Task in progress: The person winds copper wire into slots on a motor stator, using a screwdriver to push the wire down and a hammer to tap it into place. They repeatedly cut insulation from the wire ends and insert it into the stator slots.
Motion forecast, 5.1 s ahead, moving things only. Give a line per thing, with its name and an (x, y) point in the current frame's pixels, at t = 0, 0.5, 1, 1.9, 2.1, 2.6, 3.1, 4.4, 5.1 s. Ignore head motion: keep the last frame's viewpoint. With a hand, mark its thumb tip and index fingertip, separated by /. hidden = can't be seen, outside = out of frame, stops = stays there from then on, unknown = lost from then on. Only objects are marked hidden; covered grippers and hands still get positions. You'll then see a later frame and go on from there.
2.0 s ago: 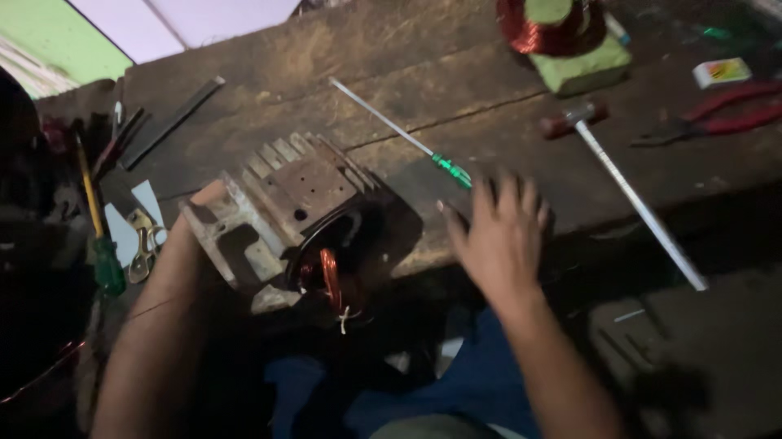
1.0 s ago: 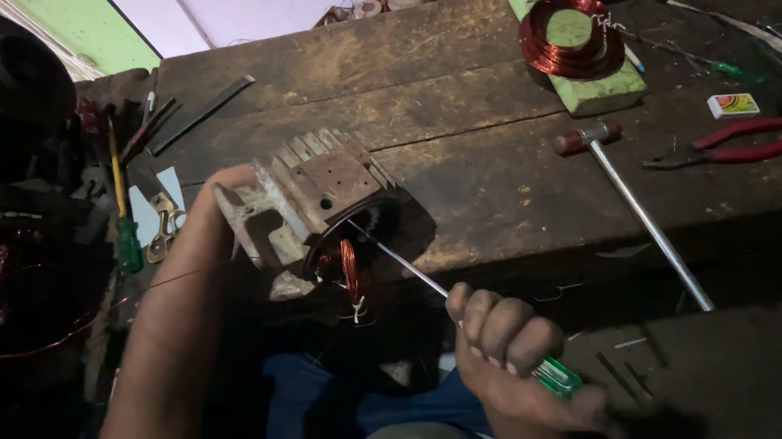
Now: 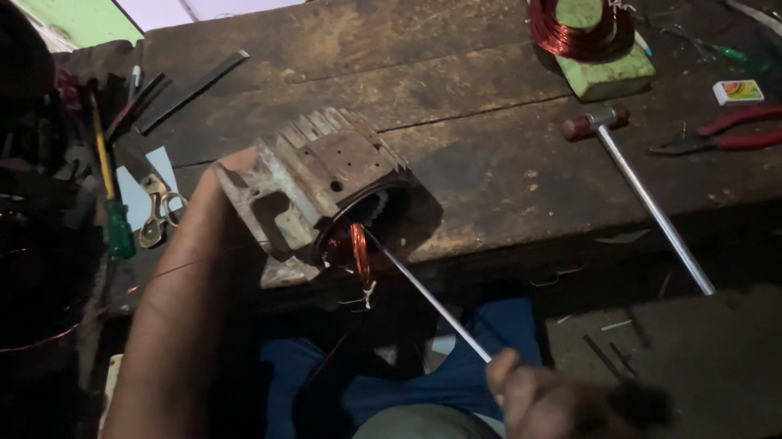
finned metal motor stator: (320, 189) (317, 182) (323, 182) (312, 199) (309, 199) (307, 201) (325, 185) stops
long green-handled screwdriver: (470, 341) (479, 278) (613, 310) (431, 91) stops
brass-handled scissors: (154, 189) (154, 189) (154, 189) (154, 189) (154, 189) (154, 189) hidden (301, 373) (283, 353)
white insulation paper sheet: (142, 190) (142, 190) (142, 190) (142, 190) (142, 190) (142, 190) (142, 190) (184, 275) (223, 277)
left hand: (292, 154)/(310, 151) (295, 131)/(318, 131) (294, 150)/(305, 128) (290, 147)/(306, 143) (292, 155)/(308, 147) (292, 166)/(305, 151) (193, 207)/(176, 194) (158, 309)/(160, 301) (180, 296)/(196, 296)
right hand: (621, 433)/(549, 437) (653, 352)/(545, 354) (737, 419)/(681, 387) (384, 263)/(387, 259) (379, 257)/(386, 255) (387, 278)/(385, 255) (338, 362)/(339, 347) (323, 411)/(335, 402) (307, 399)/(318, 395)

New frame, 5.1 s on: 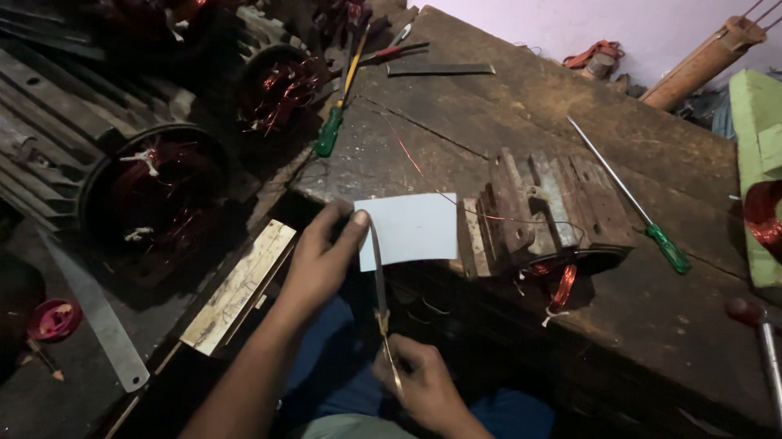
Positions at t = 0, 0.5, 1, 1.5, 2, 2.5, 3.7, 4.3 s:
finned metal motor stator: (547, 217) (547, 217) (547, 217) (547, 217) (547, 217) (547, 217) (505, 224) (505, 227)
brass-handled scissors: (382, 317) (392, 273) (406, 129) stops
white insulation paper sheet: (407, 229) (396, 202) (385, 140) stops
narrow white insulation strip: hidden hidden (413, 317) (498, 389) (495, 378) (571, 310) (554, 317) hidden
left hand: (366, 220)/(363, 226) (368, 197)/(365, 195) (395, 320)/(401, 313) (468, 368)/(479, 358) (463, 362)/(486, 349) (448, 110)/(456, 115) (530, 144)/(527, 174) (531, 147)/(531, 179)
right hand: (373, 368)/(382, 371) (379, 320)/(378, 324) (425, 319)/(414, 299) (489, 389)/(502, 374) (509, 404)/(520, 386) (563, 301)/(578, 299) (536, 302)/(549, 302) (527, 308)/(542, 312)

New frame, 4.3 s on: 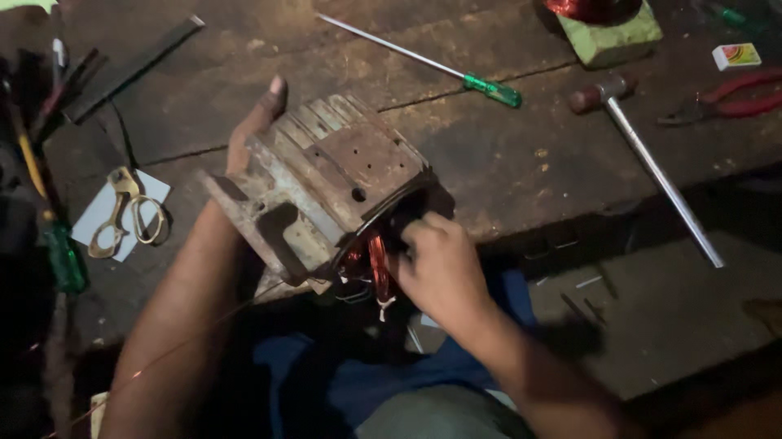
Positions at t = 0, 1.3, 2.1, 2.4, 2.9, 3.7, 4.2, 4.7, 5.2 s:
finned metal motor stator: (328, 189) (334, 187) (341, 183) (308, 209) (312, 174) (305, 164) (311, 157) (311, 162) (295, 157)
left hand: (283, 87)/(322, 113) (283, 75)/(329, 104) (356, 81)/(315, 141) (196, 140)/(244, 169) (334, 288)/(324, 270) (345, 268)/(341, 247) (343, 258)/(346, 235) (348, 255)/(345, 239) (225, 178)/(220, 135)
right hand: (395, 256)/(412, 247) (382, 245)/(413, 236) (431, 202)/(438, 155) (390, 208)/(365, 168) (397, 290)/(384, 268) (376, 259)/(364, 238) (403, 243)/(384, 234) (381, 238)/(367, 217) (331, 201)/(346, 135)

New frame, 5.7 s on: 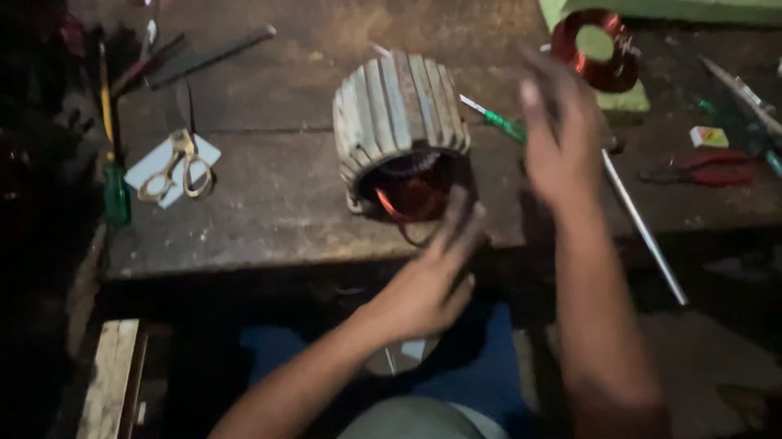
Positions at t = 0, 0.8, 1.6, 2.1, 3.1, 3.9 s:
finned metal motor stator: (401, 132) (403, 124) (404, 124) (388, 139) (342, 151) (357, 159)
left hand: (468, 290)/(476, 225) (402, 207)/(399, 195) (399, 209)/(400, 181) (332, 205)/(343, 186) (323, 211)/(297, 131) (354, 259)/(341, 241)
right hand: (531, 98)/(537, 72) (424, 200)/(422, 184) (427, 203)/(415, 176) (347, 257)/(368, 201) (400, 216)/(409, 170) (390, 258)/(391, 245)

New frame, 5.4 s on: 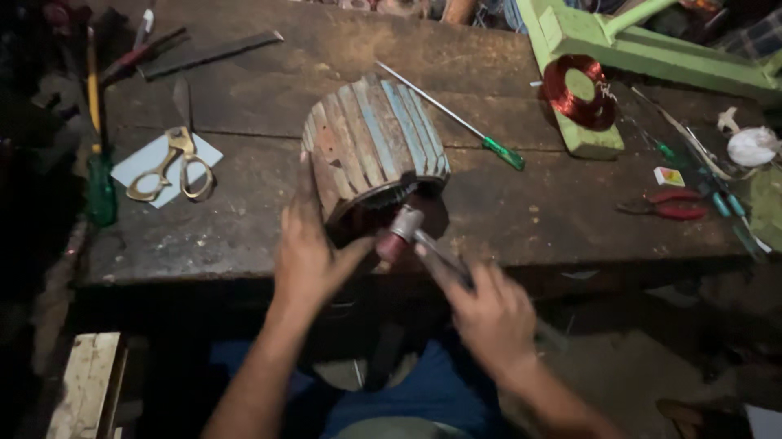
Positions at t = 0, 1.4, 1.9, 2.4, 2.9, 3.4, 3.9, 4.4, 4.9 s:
finned metal motor stator: (375, 152) (370, 155) (367, 140) (425, 156) (419, 153) (423, 151) (422, 152) (423, 150) (340, 127)
red-tipped hammer with metal handle: (452, 271) (430, 278) (513, 324) (511, 331) (475, 307) (487, 267) (439, 273) (476, 282) (599, 286)
left hand: (373, 244)/(295, 157) (353, 242)/(284, 163) (327, 134)/(280, 102) (427, 253)/(412, 223) (390, 218)/(347, 157) (390, 220)/(351, 165) (376, 211)/(348, 167) (375, 207)/(350, 163) (268, 57)/(266, 41)
right hand: (457, 297)/(420, 266) (421, 283)/(426, 251) (507, 338)/(522, 304) (501, 340)/(510, 306) (460, 307)/(449, 275) (483, 289)/(455, 263) (443, 285)/(444, 263) (465, 289)/(460, 261) (585, 296)/(595, 274)

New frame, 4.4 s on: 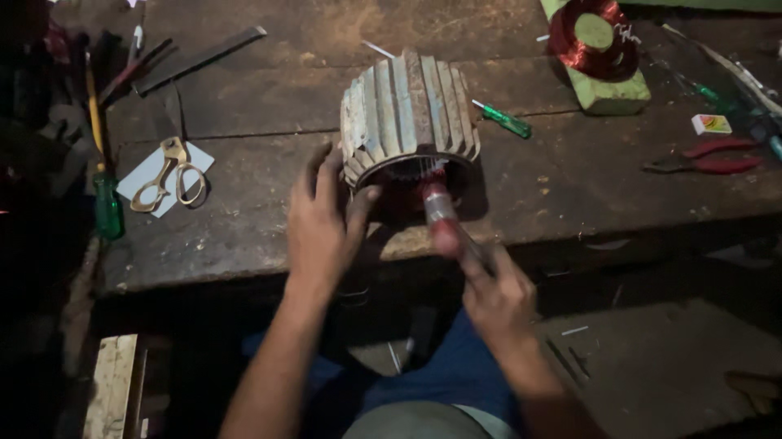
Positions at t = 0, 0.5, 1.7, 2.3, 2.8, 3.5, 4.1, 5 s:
finned metal motor stator: (409, 128) (331, 115) (320, 144) (360, 157) (293, 204) (308, 156) (285, 185) (310, 166)
red-tipped hammer with metal handle: (479, 262) (622, 256) (627, 207) stops
round copper wire coil: (594, 39) (594, 39) (594, 39) (594, 39) (594, 39) (594, 39) (594, 39) (579, 179)
left hand: (367, 194)/(336, 151) (245, 53)/(243, 37) (304, 35)/(288, 83) (294, 158)/(301, 127) (245, 96)/(257, 111) (330, 42)/(285, 84) (301, 55)/(264, 90) (313, 46)/(277, 68)
right hand: (473, 269)/(463, 241) (610, 267)/(619, 242) (485, 188)/(495, 164) (487, 185)/(497, 170) (484, 184)/(495, 173) (481, 188)/(492, 177) (561, 76)/(598, 27) (521, 138)/(527, 137)

